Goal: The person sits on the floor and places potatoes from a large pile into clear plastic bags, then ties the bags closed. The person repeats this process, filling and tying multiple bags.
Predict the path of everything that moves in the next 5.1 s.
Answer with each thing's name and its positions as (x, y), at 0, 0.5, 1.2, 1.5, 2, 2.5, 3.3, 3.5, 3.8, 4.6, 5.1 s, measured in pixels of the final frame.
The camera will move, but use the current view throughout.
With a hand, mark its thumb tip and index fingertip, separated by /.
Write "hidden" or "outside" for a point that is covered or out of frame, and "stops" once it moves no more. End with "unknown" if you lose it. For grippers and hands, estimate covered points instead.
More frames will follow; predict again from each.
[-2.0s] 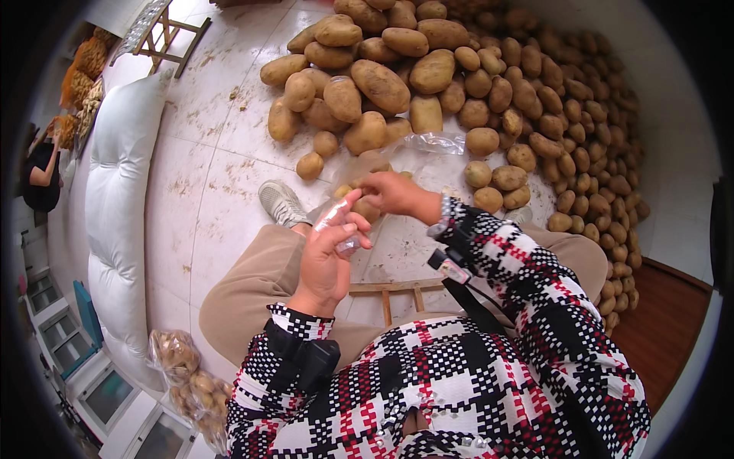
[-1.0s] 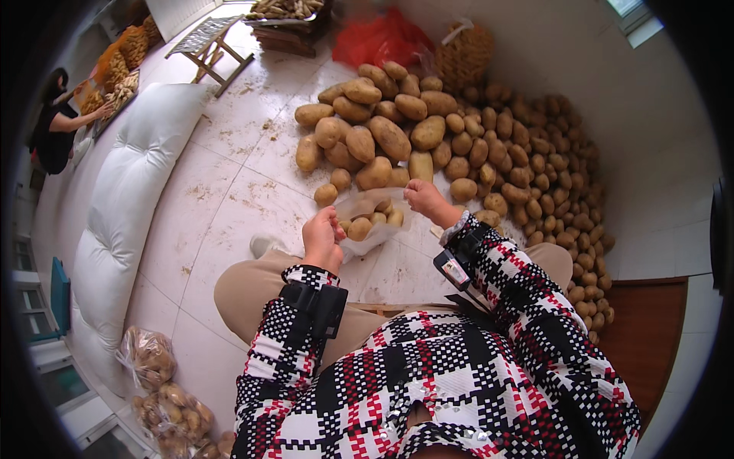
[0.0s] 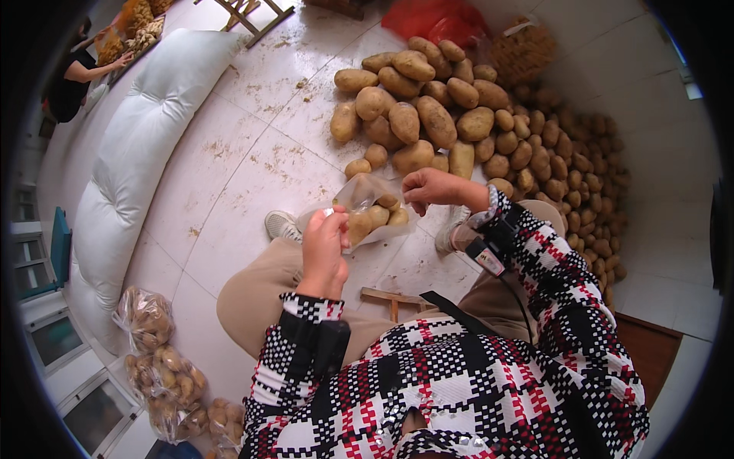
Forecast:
clear plastic bag of potatoes: (369, 213) (374, 188) (369, 173) (365, 176) (364, 169) (363, 183) (359, 164) (362, 170) (367, 180) (370, 197) (370, 205)
small round potato: (376, 155) (376, 155) (382, 157) (383, 130) hidden hidden hidden hidden hidden hidden hidden
small round yellowish potato: (358, 170) (358, 170) (358, 170) (358, 170) (358, 170) (358, 170) (357, 176) (363, 154) (352, 216) hidden hidden
left hand: (342, 215)/(342, 208) (327, 217)/(330, 210) (320, 215)/(325, 210) (319, 215)/(325, 209) (325, 217)/(327, 207) (323, 218)/(326, 208) (331, 206)/(330, 204) (323, 206)/(324, 201) (317, 208)/(320, 198) (327, 192)/(329, 185) (333, 185)/(333, 180)
right hand: (406, 197)/(411, 202) (393, 164)/(389, 163) (385, 173)/(384, 161) (379, 138)/(373, 138) (336, 245)/(323, 229) (357, 186)/(350, 189) (362, 176)/(360, 164) (363, 164)/(364, 148) (367, 211)/(340, 202) (409, 181)/(413, 161) (410, 193)/(408, 203)

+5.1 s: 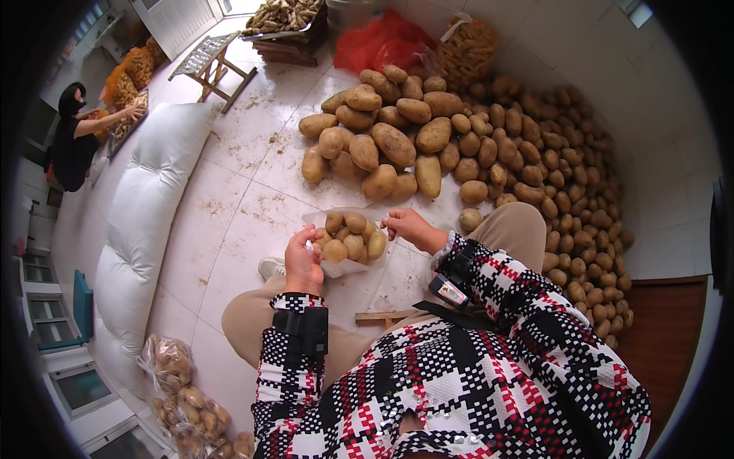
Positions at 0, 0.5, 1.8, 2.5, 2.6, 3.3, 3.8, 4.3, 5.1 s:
clear plastic bag of potatoes: (347, 240) (381, 235) (412, 238) (425, 233) (425, 233) (418, 240) (423, 238) (425, 228) (441, 227)
left hand: (310, 230)/(312, 225) (332, 229)/(334, 219) (362, 215)/(366, 216) (392, 216)/(390, 213) (394, 217)/(391, 215) (397, 236)/(395, 239) (409, 230)/(405, 234) (422, 223)/(421, 223) (432, 216)/(429, 217)
right hand: (383, 221)/(383, 230) (423, 201)/(421, 209) (453, 194)/(449, 203) (457, 193)/(453, 201) (456, 192)/(452, 201) (428, 208)/(430, 213) (435, 218)/(434, 221) (455, 219)/(452, 220) (491, 228)/(492, 222)

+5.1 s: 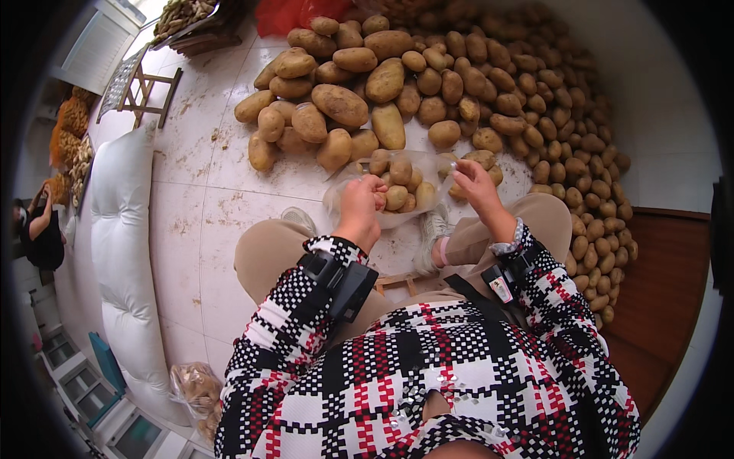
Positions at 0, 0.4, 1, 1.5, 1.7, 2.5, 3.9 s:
clear plastic bag of potatoes: (396, 186) (396, 193) (378, 194) (374, 212) (378, 216) (415, 199) (412, 183)
green-tinged oval potato: hidden hidden hidden hidden hidden (568, 173) (522, 147)
left hand: (380, 182)/(378, 183) (363, 185)/(365, 188) (333, 182)/(329, 187) (305, 206)/(313, 202) (298, 219)/(310, 213) (344, 256)/(346, 248) (377, 239)/(368, 217)
right hand: (456, 173)/(457, 164) (515, 199)/(515, 186) (583, 206)/(584, 194) (527, 273)/(526, 272) (528, 262)/(527, 262) (561, 179)/(563, 177) (536, 159)/(505, 143)

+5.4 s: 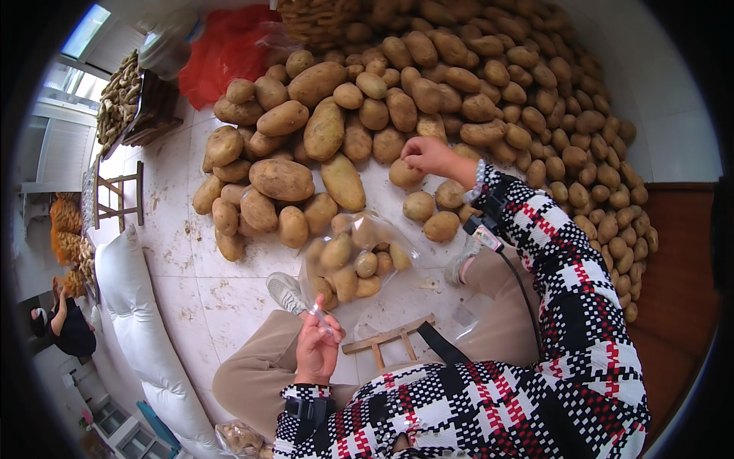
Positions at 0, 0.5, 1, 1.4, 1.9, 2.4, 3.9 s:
small tan oval potato: (349, 96) (349, 96) (349, 96) (349, 96) (353, 99) (372, 158) (391, 206)
pale greenish potato: (372, 85) (372, 85) (372, 85) (372, 85) (372, 85) (372, 85) (378, 183)
left hand: (323, 328)/(324, 297) (315, 311)/(318, 308) (316, 162)/(317, 159) (344, 117)/(335, 97) (354, 114)/(347, 92) (366, 155)/(367, 156) (375, 186)/(371, 187)
right hand: (404, 162)/(403, 162) (410, 237)/(410, 229) (492, 223)/(483, 211) (522, 226)/(512, 206) (526, 222)/(518, 198) (523, 226)/(516, 200) (530, 216)/(521, 196)

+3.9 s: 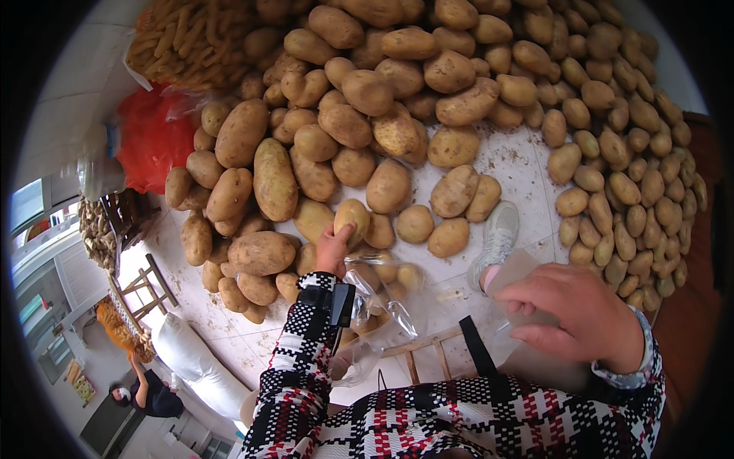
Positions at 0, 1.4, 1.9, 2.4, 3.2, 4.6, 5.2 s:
clear plastic bag of potatoes: (382, 304) (371, 301) (356, 298) (349, 302) (364, 306) (347, 318) (352, 333)
pale greenish potato: (351, 220) (347, 197) stops
left hand: (351, 222)/(350, 218) (332, 334)/(330, 324) (308, 341)/(282, 332) (301, 342)/(305, 338) (297, 351)/(299, 355) (329, 379)/(320, 347) (306, 375)/(300, 345)
right hand: (519, 336)/(511, 297) (562, 286)/(558, 291) (565, 299)/(561, 301) (612, 250)/(609, 251) (654, 199)/(672, 200) (368, 320)/(360, 294) (356, 328)/(351, 313)

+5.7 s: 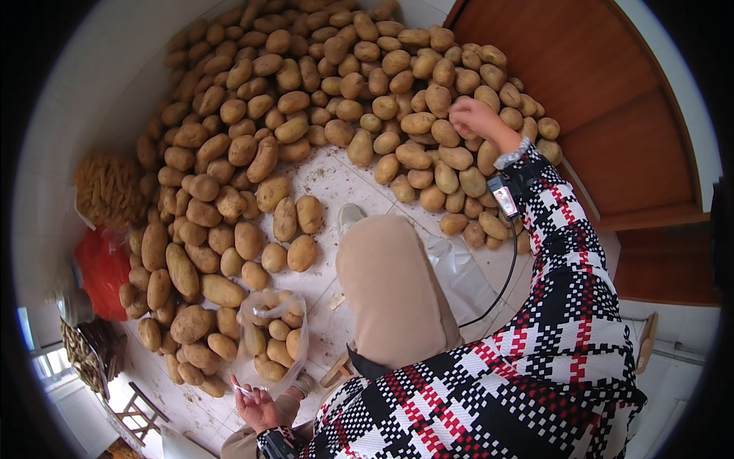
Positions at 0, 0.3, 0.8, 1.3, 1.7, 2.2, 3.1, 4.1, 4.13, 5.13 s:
clear plastic bag of potatoes: (273, 335) (272, 336) (266, 345) (263, 355) (250, 368) (258, 364) (266, 346) (259, 345) (259, 345) (266, 341)
orange-brown oblong potato: (453, 224) (453, 224) (453, 224) (453, 224) (450, 229) (444, 229) (260, 315) (248, 359) (248, 359) (260, 349)
right hand: (450, 116)/(448, 117) (495, 151)/(494, 152) (497, 168)/(497, 172) (463, 246)/(462, 249) (440, 231)/(442, 246) (432, 239)/(447, 245) (279, 310)/(270, 289) (235, 274)/(230, 267) (233, 248)/(228, 240) (413, 213)/(413, 217)

